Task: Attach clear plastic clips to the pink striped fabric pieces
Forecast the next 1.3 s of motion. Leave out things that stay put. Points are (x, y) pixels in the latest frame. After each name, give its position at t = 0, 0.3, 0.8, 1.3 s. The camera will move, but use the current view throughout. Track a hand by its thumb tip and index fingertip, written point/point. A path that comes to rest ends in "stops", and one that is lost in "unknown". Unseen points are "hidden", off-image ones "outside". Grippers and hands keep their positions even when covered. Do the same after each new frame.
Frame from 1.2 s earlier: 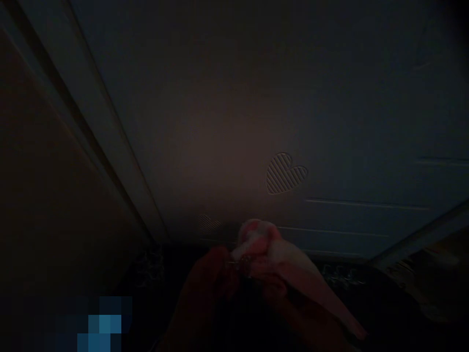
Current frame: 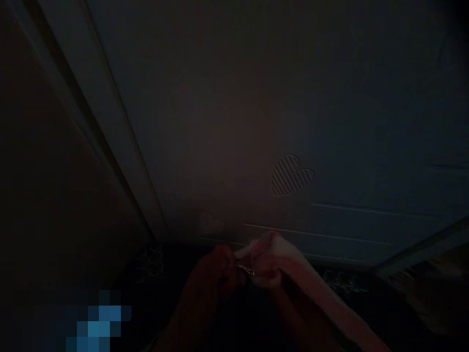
pink striped fabric piece: (292, 266) (289, 262) (291, 267) (284, 314)
clear plastic clip: (246, 268) (248, 272) (242, 269) (246, 298)
left hand: (222, 239)/(226, 280) (232, 242)/(229, 282) (220, 250)/(221, 281) (239, 282)/(235, 304)

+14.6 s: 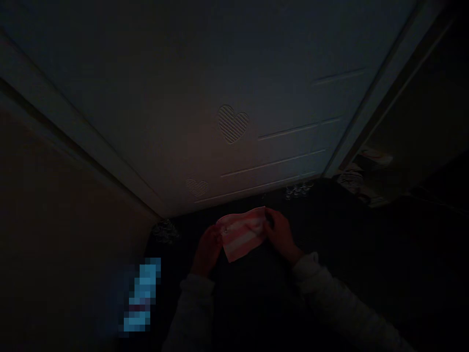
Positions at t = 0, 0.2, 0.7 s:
right hand: (260, 220)/(261, 212) (262, 220)/(265, 214) (255, 224)/(254, 220)

